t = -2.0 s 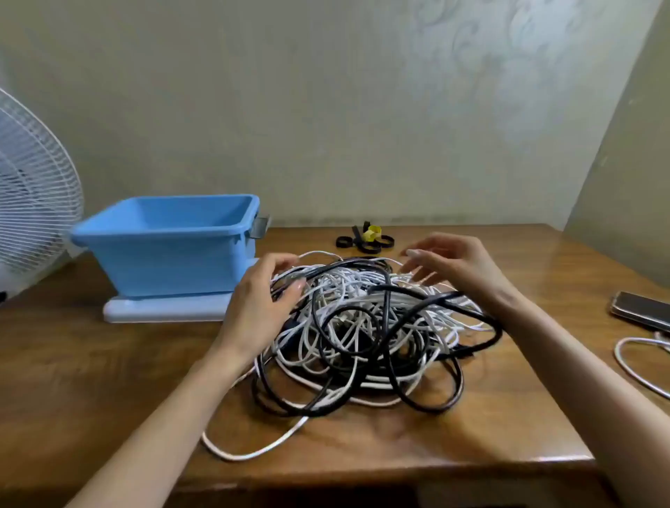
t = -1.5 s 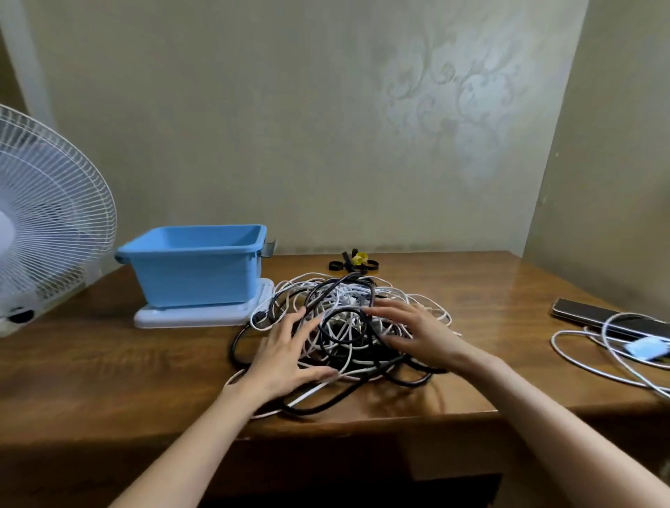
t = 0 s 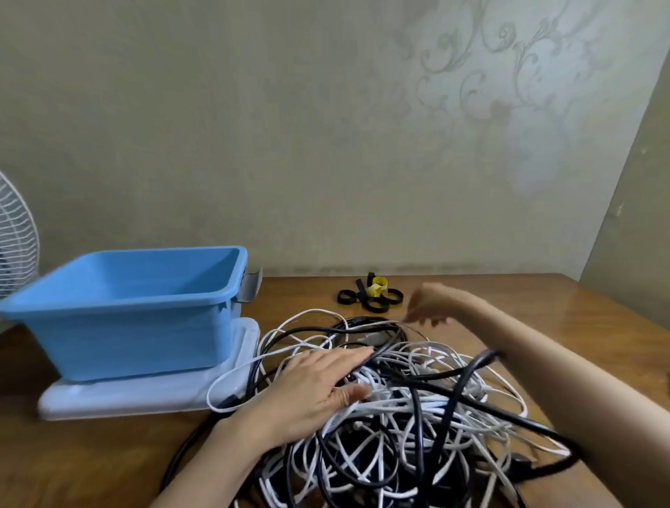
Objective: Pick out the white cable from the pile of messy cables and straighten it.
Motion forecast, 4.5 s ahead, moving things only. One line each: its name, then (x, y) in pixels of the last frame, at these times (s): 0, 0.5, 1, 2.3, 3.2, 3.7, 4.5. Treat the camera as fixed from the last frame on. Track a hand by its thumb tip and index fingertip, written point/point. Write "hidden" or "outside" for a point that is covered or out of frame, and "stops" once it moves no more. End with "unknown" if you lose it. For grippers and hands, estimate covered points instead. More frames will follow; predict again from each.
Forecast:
white cable: (406, 326) (411, 173) (428, 122) (428, 284) (368, 182) (486, 161) (378, 207)
left hand: (367, 395)/(382, 343) (331, 320)/(329, 318) (294, 316)/(317, 308) (387, 335)/(386, 338) (369, 176)/(370, 168) (330, 258)/(316, 287) (338, 262)/(338, 257)
right hand: (406, 317)/(409, 319) (419, 181)/(429, 188) (462, 128)/(471, 137) (430, 290)/(423, 288) (368, 213)/(357, 218) (518, 159)/(507, 163) (362, 233)/(371, 240)

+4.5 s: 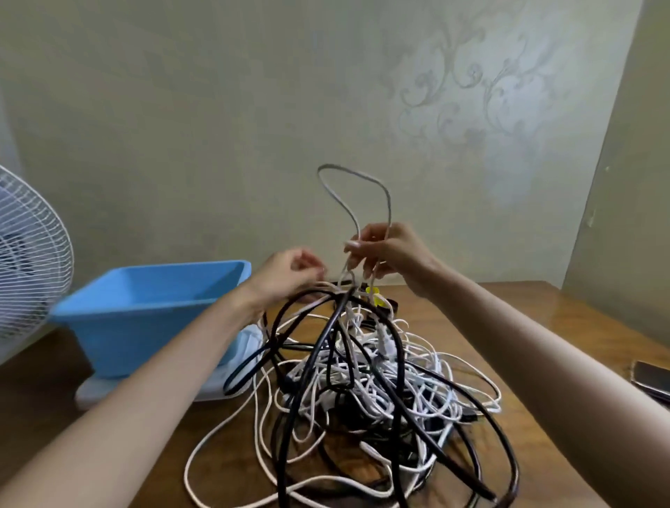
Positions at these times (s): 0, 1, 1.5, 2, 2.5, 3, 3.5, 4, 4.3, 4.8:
white cable: (356, 225) (377, 221) (299, 161) (345, 214) (321, 228) (332, 219) (335, 211) (361, 225) (321, 198) (361, 183)
tangled pile of black and white cables: (361, 393) (358, 395) (355, 396) (357, 414) (360, 404) (360, 401) (359, 404) (353, 407) (353, 395) (353, 395)
left hand: (325, 271)/(325, 267) (327, 267)/(326, 284) (235, 171)/(247, 191) (329, 218)/(332, 239) (303, 279)/(302, 300) (343, 285)/(321, 292) (273, 216)/(284, 233) (348, 332)/(342, 327) (279, 184)/(294, 202) (290, 245)/(296, 254)
right hand: (344, 247)/(350, 252) (378, 211)/(367, 223) (367, 306)/(397, 320) (288, 321)/(299, 310) (344, 294)/(349, 296) (320, 229)/(347, 242) (369, 227)/(364, 233) (364, 195)/(348, 204) (330, 248)/(321, 256) (392, 161)/(383, 173)

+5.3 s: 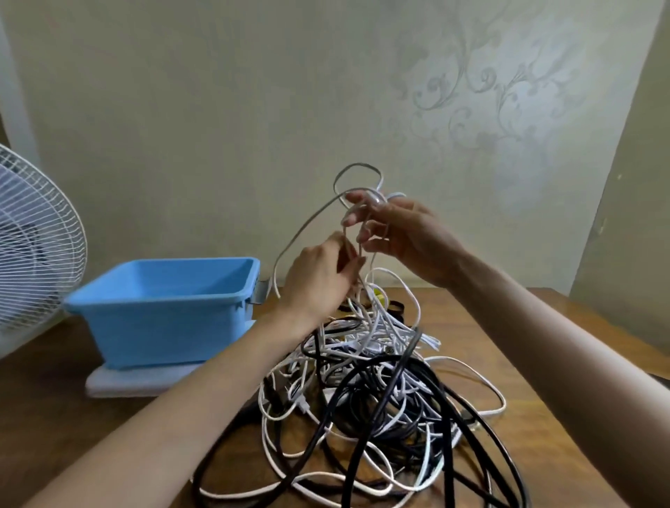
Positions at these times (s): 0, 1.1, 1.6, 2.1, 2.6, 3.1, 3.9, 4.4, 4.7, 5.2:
white cable: (351, 204) (348, 206) (338, 263) (329, 288) (286, 235) (352, 341) (342, 342) (343, 361) (343, 325) (345, 121)
tangled pile of black and white cables: (366, 393) (361, 374) (366, 387) (372, 396) (366, 381) (369, 405) (373, 408) (375, 408) stops
left hand: (361, 256)/(349, 256) (371, 257)/(374, 250) (379, 300)/(384, 290) (360, 293)/(361, 298) (265, 210)/(276, 224) (354, 356)/(349, 337) (335, 334)/(337, 321) (327, 364)/(327, 370) (320, 325)/(320, 308) (265, 172)/(267, 186)
right hand: (368, 203)/(346, 201) (373, 256)/(378, 259) (356, 249)/(355, 253) (385, 308)/(379, 292) (410, 285)/(402, 291) (405, 370)/(391, 347) (382, 330)/(370, 302) (383, 321)/(384, 339) (371, 321)/(366, 319) (456, 128)/(452, 132)

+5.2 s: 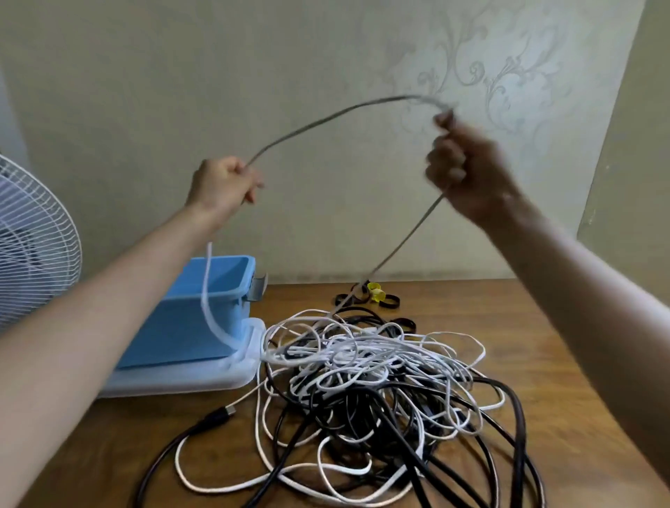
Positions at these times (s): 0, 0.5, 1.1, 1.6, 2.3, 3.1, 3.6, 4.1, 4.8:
white cable: (335, 117) (411, 170) (265, 160) (297, 130) (256, 228) (305, 187) (306, 216) (301, 221) (344, 222)
left hand: (257, 169)/(260, 184) (361, 309)/(366, 319) (243, 69)/(256, 76) (311, 154)/(333, 172) (242, 175)/(261, 199) (332, 262)/(329, 270) (345, 316)/(323, 308) (326, 280)/(323, 284) (339, 249)/(344, 253)
right hand: (444, 122)/(440, 125) (435, 100)/(417, 93) (322, 236)/(301, 247) (388, 81)/(362, 101) (367, 346)/(385, 344) (371, 167)/(367, 191) (370, 172)/(359, 181) (343, 221)/(338, 232) (366, 227)/(369, 235)

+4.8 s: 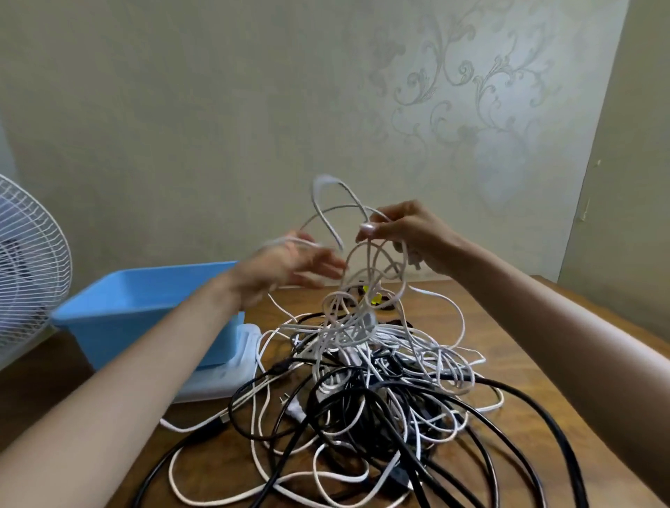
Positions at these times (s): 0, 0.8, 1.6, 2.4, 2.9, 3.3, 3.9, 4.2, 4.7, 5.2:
white cable: (335, 225) (348, 288) (382, 264) (370, 291) (351, 309) (351, 315) (349, 318) (351, 283) (341, 320) (348, 338)
tangled pile of black and white cables: (372, 396) (381, 408) (370, 409) (373, 411) (368, 397) (362, 406) (361, 401) (353, 385) (360, 403) (368, 405)
left hand: (330, 253)/(336, 257) (398, 352)/(396, 333) (359, 328)/(354, 347) (377, 351)/(374, 348) (361, 294)/(355, 295) (336, 336)/(339, 327) (344, 310)/(341, 307) (352, 254)/(336, 254) (349, 303)/(334, 303) (282, 328)/(280, 328)
right hand: (358, 230)/(360, 238) (369, 261)/(369, 267) (439, 183)/(431, 184) (411, 233)/(401, 244) (372, 283)/(380, 294) (398, 268)/(392, 273) (386, 270)/(374, 282) (400, 221)/(371, 233) (372, 295)/(371, 302) (375, 280)/(377, 290)

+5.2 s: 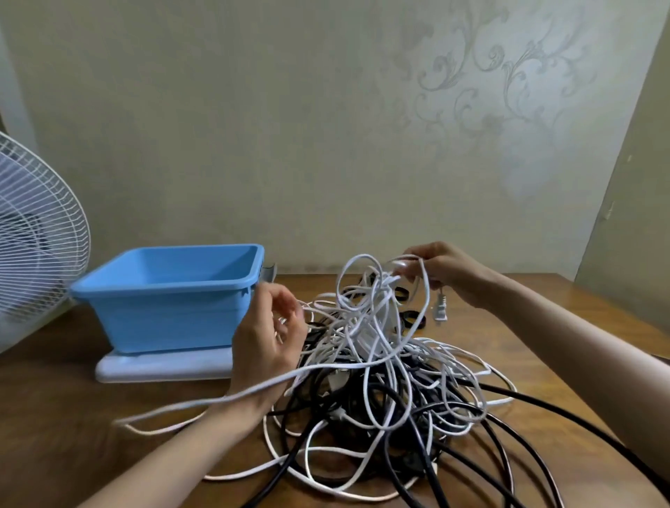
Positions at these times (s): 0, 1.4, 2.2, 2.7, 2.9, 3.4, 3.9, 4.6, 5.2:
white cable: (366, 325) (392, 250) (374, 298) (374, 340) (370, 321) (375, 341) (372, 339) (376, 307) (365, 331)
tangled pile of black and white cables: (382, 393) (379, 372) (374, 387) (374, 399) (370, 393) (375, 399) (374, 396) (376, 392) (372, 397)
left hand: (302, 311)/(299, 311) (370, 168)/(357, 171) (335, 251)/(364, 262) (333, 290)/(328, 301) (331, 268)/(339, 282) (323, 297)/(320, 302) (329, 260)/(322, 292) (294, 275)/(291, 273) (321, 274)/(321, 302)
right hand: (394, 268)/(396, 278) (442, 213)/(445, 228) (394, 244)/(405, 262) (415, 310)/(417, 322) (416, 286)/(420, 292) (406, 299)/(415, 308) (395, 293)/(388, 298) (430, 259)/(425, 271) (350, 312)/(342, 299)

